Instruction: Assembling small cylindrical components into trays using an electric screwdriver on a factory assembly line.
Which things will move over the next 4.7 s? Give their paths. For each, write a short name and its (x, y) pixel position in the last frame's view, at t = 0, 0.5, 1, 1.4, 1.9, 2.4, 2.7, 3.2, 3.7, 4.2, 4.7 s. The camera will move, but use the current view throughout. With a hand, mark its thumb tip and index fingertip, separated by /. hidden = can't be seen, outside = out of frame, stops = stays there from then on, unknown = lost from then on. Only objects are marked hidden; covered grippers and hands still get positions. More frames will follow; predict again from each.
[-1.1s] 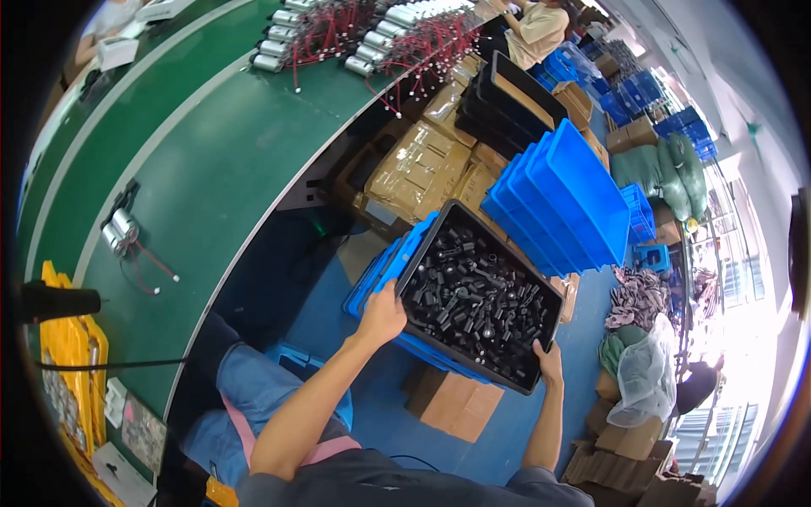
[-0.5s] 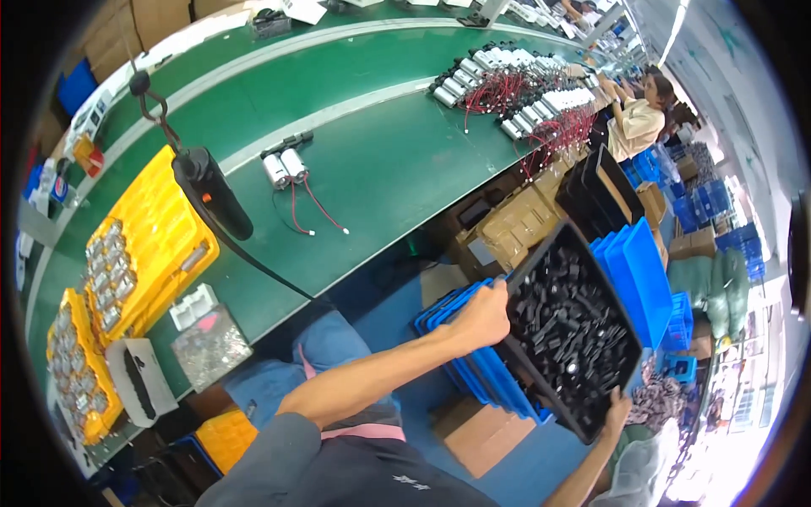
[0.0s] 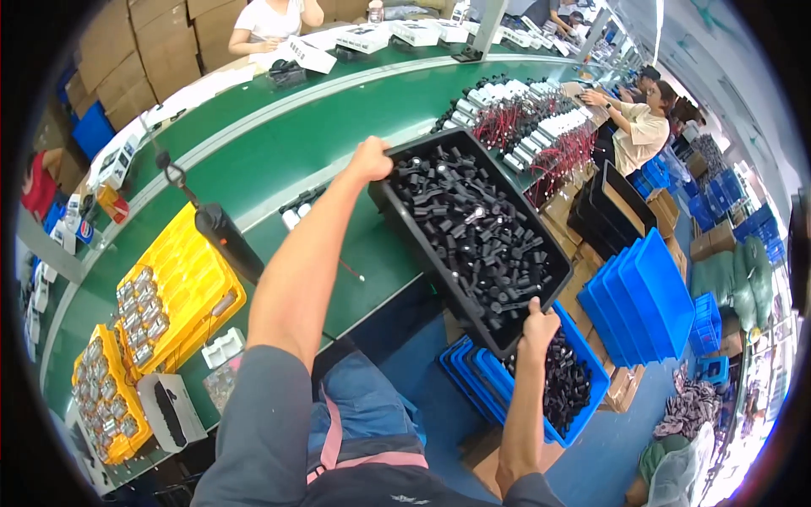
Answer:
black bin of black plastic parts: (471, 236) (433, 206) stops
small silver cylindrical motor: hidden hidden hidden hidden hidden (148, 358) (148, 358) (163, 323) (188, 349) (218, 375) (252, 401)
small black plastic arm part: hidden hidden hidden hidden hidden hidden (456, 167) (412, 274) hidden hidden hidden
left hand: (381, 167)/(388, 159) (337, 145)/(337, 135) (359, 256)/(341, 239) (377, 257)/(360, 234) (395, 262)/(383, 233) (403, 375)/(409, 360) (191, 357)/(184, 351) (170, 316)/(164, 326) (242, 233)/(244, 219) (222, 367)/(241, 350) (232, 431)/(241, 409)
right hand: (533, 298)/(529, 299) (494, 249)/(499, 255) (635, 270)/(649, 255) (640, 286)/(641, 281) (634, 243)/(642, 220) (426, 206)/(418, 176) (443, 175)/(453, 169) (422, 303)/(435, 222) (265, 419)/(252, 411) (225, 407)/(219, 388) (254, 382)/(250, 395)

